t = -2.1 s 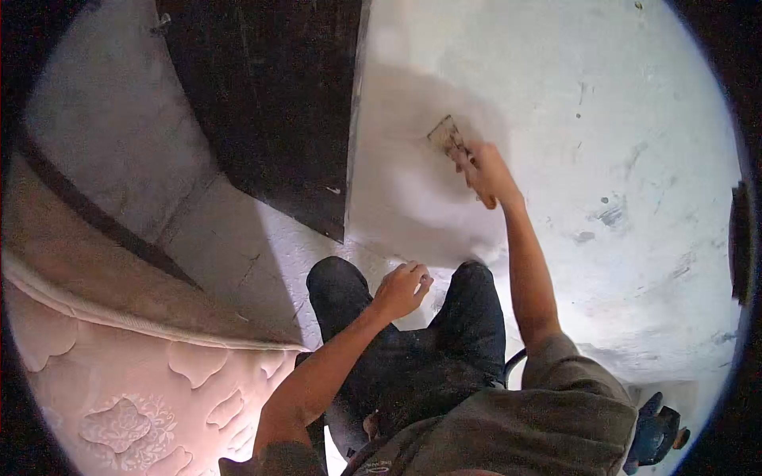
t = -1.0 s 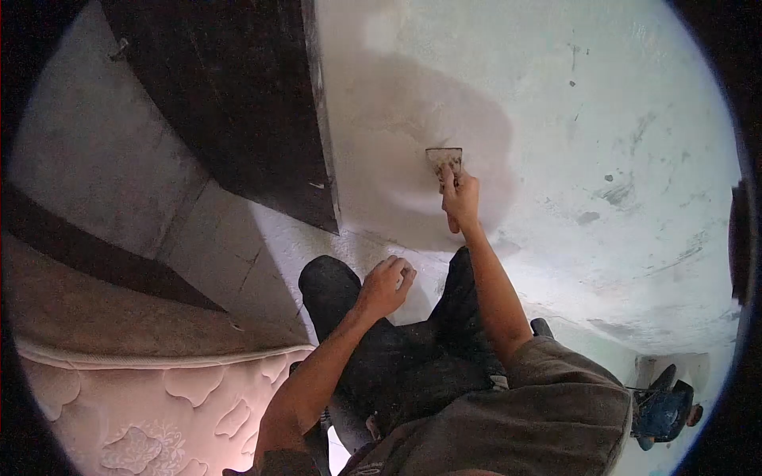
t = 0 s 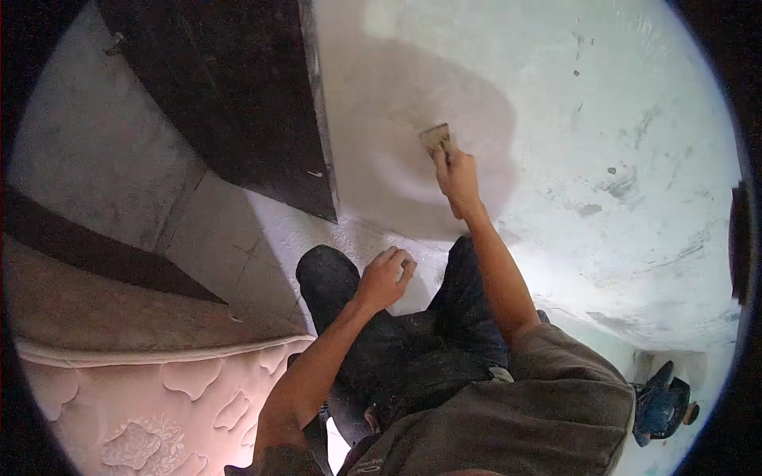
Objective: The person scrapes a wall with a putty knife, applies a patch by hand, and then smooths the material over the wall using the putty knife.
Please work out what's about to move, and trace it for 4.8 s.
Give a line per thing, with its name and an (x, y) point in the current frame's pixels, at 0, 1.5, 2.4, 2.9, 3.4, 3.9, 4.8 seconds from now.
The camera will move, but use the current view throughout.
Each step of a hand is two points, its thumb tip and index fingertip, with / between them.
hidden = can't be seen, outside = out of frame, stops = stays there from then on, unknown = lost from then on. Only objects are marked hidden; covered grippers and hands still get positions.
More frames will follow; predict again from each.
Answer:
putty knife with wooden handle: (441, 146) (435, 151) (413, 118) (399, 210) (382, 160) (366, 135) (366, 132)
left hand: (412, 265)/(407, 264) (411, 265)/(406, 263) (412, 262)/(408, 260) (386, 224)/(384, 218) (386, 149)/(383, 152) (383, 126)/(373, 129) (382, 126)/(369, 124)
right hand: (439, 149)/(440, 151) (433, 156)/(437, 160) (417, 124)/(422, 122) (406, 197)/(396, 216) (393, 155)/(382, 168) (379, 138)/(366, 142) (382, 136)/(365, 141)

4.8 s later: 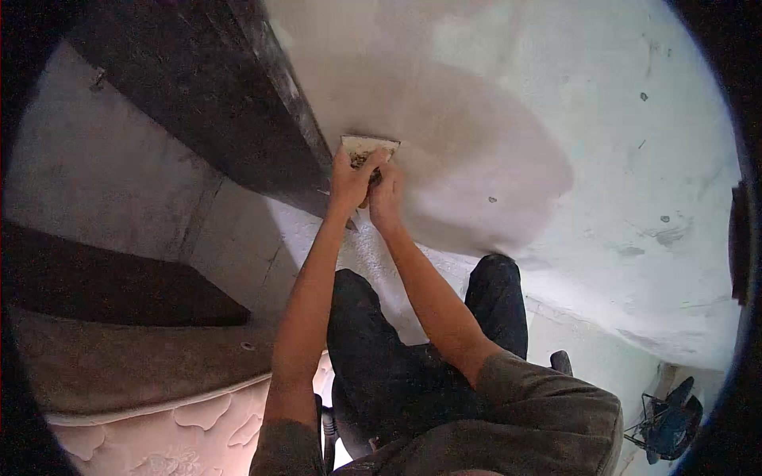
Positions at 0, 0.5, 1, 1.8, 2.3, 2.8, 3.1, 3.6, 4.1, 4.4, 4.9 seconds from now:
putty knife with wooden handle: (368, 157) (367, 160) (369, 162) (370, 156) (381, 157) (365, 156) (368, 148) (372, 138) (375, 138) (381, 138) (383, 140)
left hand: (384, 151)/(371, 147) (383, 155)/(370, 154) (384, 155)/(375, 151) (385, 152)/(375, 147) (396, 155)/(380, 147) (380, 152)/(365, 144) (377, 149)/(356, 127) (382, 142)/(361, 113) (380, 144)/(368, 115) (384, 143)/(377, 116) (389, 143)/(385, 122)
right hand: (389, 159)/(369, 166) (383, 163)/(361, 169) (386, 161)/(368, 172) (385, 162)/(365, 168) (401, 161)/(378, 156) (378, 164)/(359, 159) (376, 157)/(353, 152) (378, 147)/(356, 137) (377, 149)/(355, 144) (380, 150)/(362, 140) (381, 151)/(368, 140)

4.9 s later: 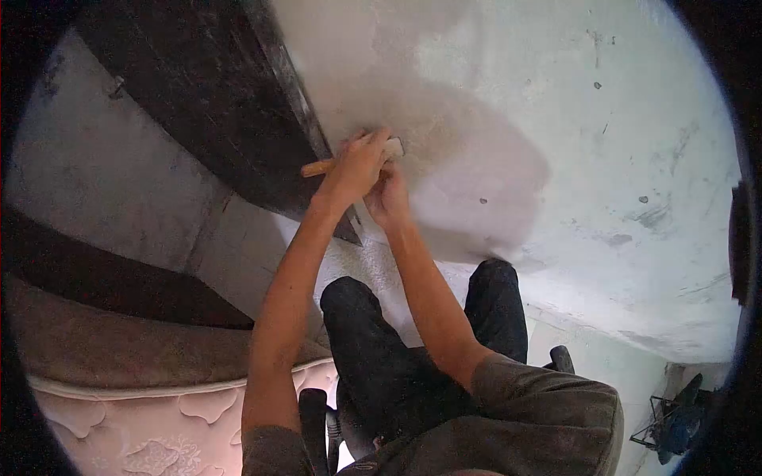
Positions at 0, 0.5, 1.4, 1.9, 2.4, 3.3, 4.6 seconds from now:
left hand: (389, 151)/(385, 134) (383, 152)/(381, 130) (389, 152)/(398, 134) (381, 147)/(387, 129) (379, 159)/(387, 136) (385, 161)/(371, 138) (382, 160)/(368, 148)
right hand: (382, 160)/(370, 151) (378, 159)/(359, 153) (382, 152)/(369, 143) (375, 151)/(361, 142) (379, 157)/(365, 151) (383, 164)/(364, 163) (386, 168)/(367, 169)

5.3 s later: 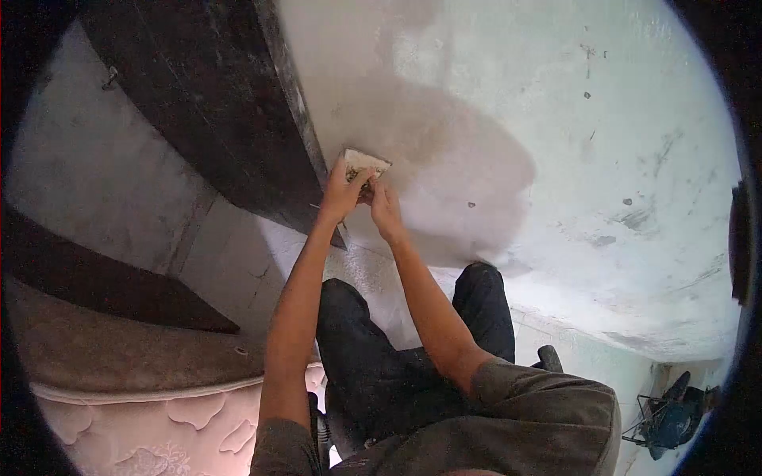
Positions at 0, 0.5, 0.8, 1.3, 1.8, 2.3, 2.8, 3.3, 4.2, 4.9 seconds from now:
putty knife with wooden handle: (362, 170) (366, 173) (366, 173) (378, 175) (366, 177) (368, 176) (369, 176) (369, 179) (369, 175) (376, 183)
left hand: (374, 167)/(364, 162) (376, 168)/(364, 159) (375, 167)/(367, 163) (386, 170)/(375, 162) (375, 171)/(365, 165) (376, 168)/(364, 161) (374, 170)/(362, 167) (375, 171)/(364, 166) (375, 169)/(363, 164) (383, 178)/(378, 172)
right hand: (373, 177)/(359, 179) (379, 176)/(364, 182) (379, 176)/(370, 181) (393, 179)/(380, 185) (380, 179)/(372, 185) (384, 178)/(372, 180) (383, 180)/(370, 183) (383, 179)/(373, 182) (383, 179)/(372, 187) (392, 181)/(386, 186)

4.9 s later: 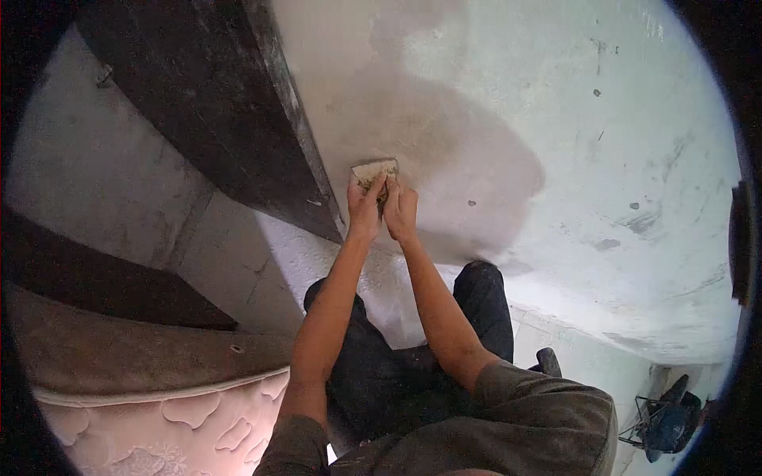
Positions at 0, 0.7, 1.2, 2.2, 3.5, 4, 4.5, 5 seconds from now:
putty knife with wooden handle: (376, 180) (369, 167) (370, 155) (372, 160) (373, 153) (365, 158) stops
left hand: (383, 175)/(378, 169) (376, 160)/(367, 156) (372, 156)/(355, 137) (377, 160)/(357, 138) (375, 157)/(355, 129) (368, 163)/(346, 139) (374, 163)/(354, 144) (372, 163)/(350, 139)
right hand: (393, 179)/(386, 183) (381, 173)/(368, 172) (377, 165)/(359, 164) (381, 166)/(362, 168) (380, 165)/(361, 161) (378, 168)/(359, 167) stops

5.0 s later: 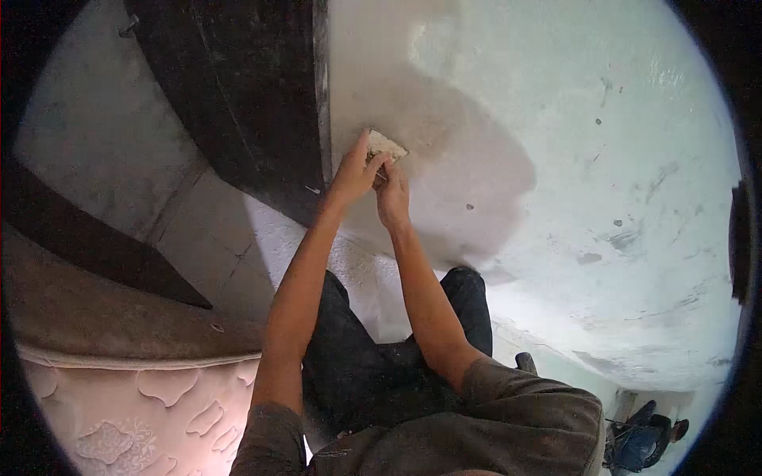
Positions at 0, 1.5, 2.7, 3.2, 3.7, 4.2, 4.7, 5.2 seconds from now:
putty knife with wooden handle: (382, 150) (377, 164) (376, 163) (375, 165) (379, 159) (398, 192) (448, 186) (446, 181)
left hand: (385, 153)/(366, 128) (388, 157)/(377, 153) (386, 158)/(376, 151) (384, 159)/(377, 158) (388, 156)/(377, 152) (399, 186)/(400, 185) (421, 189)/(425, 186) (440, 193)/(432, 175)
right hand: (391, 160)/(372, 157) (392, 166)/(381, 174) (390, 168)/(376, 167) (388, 168)/(376, 172) (387, 167)/(373, 163) (405, 201)/(397, 201) (450, 194)/(451, 194) (447, 192)/(450, 183)

